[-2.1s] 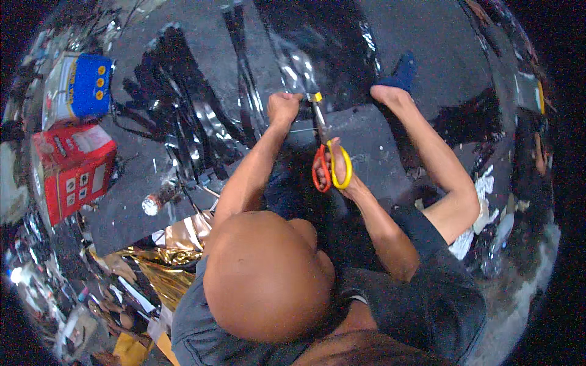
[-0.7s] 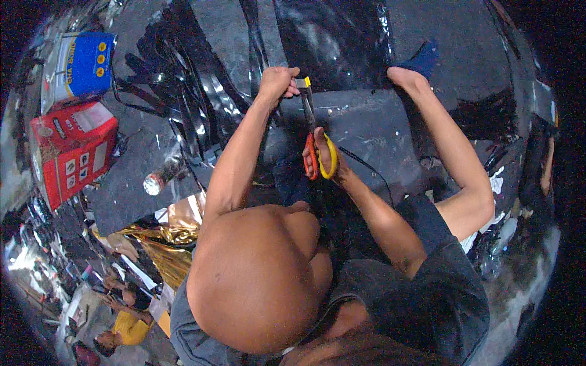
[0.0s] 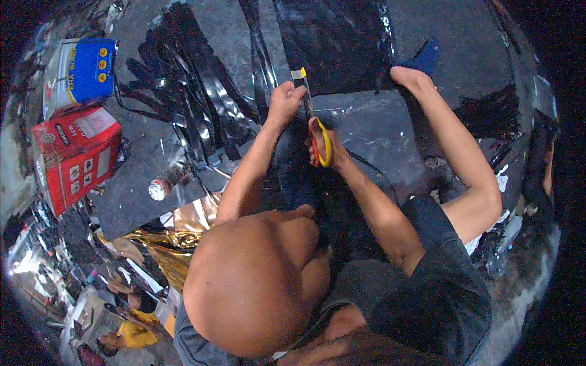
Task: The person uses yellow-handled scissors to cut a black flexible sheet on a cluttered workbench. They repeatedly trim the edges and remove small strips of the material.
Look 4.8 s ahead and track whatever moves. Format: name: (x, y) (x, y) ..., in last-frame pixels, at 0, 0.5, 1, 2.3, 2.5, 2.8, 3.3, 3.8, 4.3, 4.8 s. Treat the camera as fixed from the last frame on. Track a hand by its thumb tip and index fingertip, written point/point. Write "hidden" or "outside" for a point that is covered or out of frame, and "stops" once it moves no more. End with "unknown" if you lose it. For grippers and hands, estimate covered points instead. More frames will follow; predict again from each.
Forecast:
yellow and orange scissors: (313, 124) (316, 118) (314, 117) outside outside (320, 19) (332, 155) (329, 133) (326, 123) (327, 118)
glossy black sheet: (339, 46) (333, 38) (334, 39) outside outside outside (345, 50) (347, 48) (348, 49) (343, 40)
narrow black strip: hidden hidden hidden (281, 28) (273, 39) (254, 32) hidden hidden hidden hidden
left hand: (303, 89)/(299, 96) (304, 87)/(301, 95) (306, 89)/(302, 97) (301, 97)/(293, 109) (288, 114)/(278, 123) (293, 91)/(274, 79) (304, 73)/(305, 77) (307, 73)/(305, 81) (314, 90)/(313, 93) (315, 88)/(315, 95)
right hand: (317, 120)/(310, 143) (316, 114)/(317, 143) (314, 115)/(315, 142) outside outside (330, 4)/(323, 35) (342, 152)/(328, 176) (329, 135)/(323, 150) (328, 122)/(325, 145) (325, 112)/(328, 140)

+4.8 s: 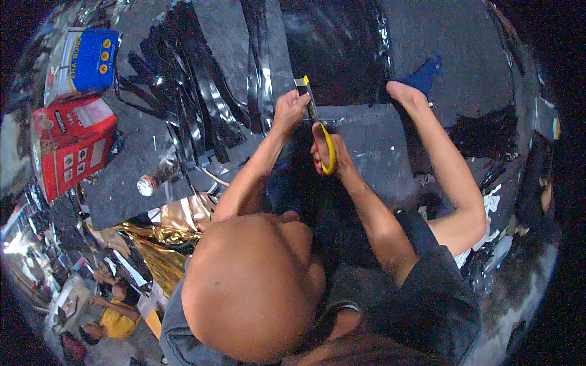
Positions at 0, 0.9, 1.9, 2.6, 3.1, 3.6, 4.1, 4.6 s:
yellow and orange scissors: (318, 127) outside (345, 144) (330, 141) (326, 134) (331, 126) (315, 48) outside
glossy black sheet: (337, 50) outside (342, 54) (349, 59) (350, 59) (355, 55) (346, 16) outside
narrow black strip: hidden hidden hidden hidden hidden hidden (305, 47) (296, 27)
left hand: (309, 96)/(308, 103) (305, 102)/(294, 114) (311, 84)/(302, 82) (312, 82)/(308, 90) (317, 100)/(314, 108) (321, 98)/(317, 107) (320, 99)/(312, 110) (307, 107)/(298, 119)
right hand: (316, 121)/(317, 149) outside/(292, 7) (356, 135)/(338, 162) (333, 145)/(322, 161) (330, 133)/(322, 155) (332, 124)/(329, 149) (314, 41)/(319, 70) outside

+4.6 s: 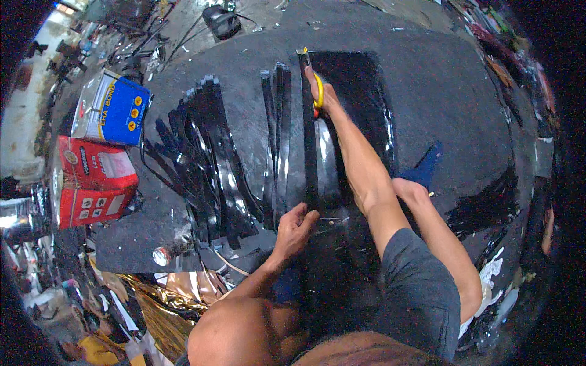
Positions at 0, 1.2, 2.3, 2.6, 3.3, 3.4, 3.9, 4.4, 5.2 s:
yellow and orange scissors: (312, 78) (349, 252) (323, 240) (322, 236) (325, 231) (325, 227) (323, 232) (324, 231) (325, 222)
glossy black sheet: (355, 124) (345, 147) (341, 162) (341, 161) (343, 156) (344, 152) (343, 156) stops
left hand: (314, 212)/(305, 222) (314, 181)/(311, 182) (320, 196)/(312, 201) (316, 201)/(311, 206) (319, 200)/(315, 207) (321, 199)/(315, 206) (319, 202)/(314, 210) (319, 197)/(316, 206) (319, 198)/(318, 206)
right hand: (308, 69)/(311, 90) (359, 246)/(337, 268) (322, 242)/(316, 257) (322, 238)/(317, 254) (322, 229)/(322, 250) (322, 228)/(322, 249) (321, 232)/(319, 254) (323, 234)/(320, 254) (320, 224)/(321, 241)

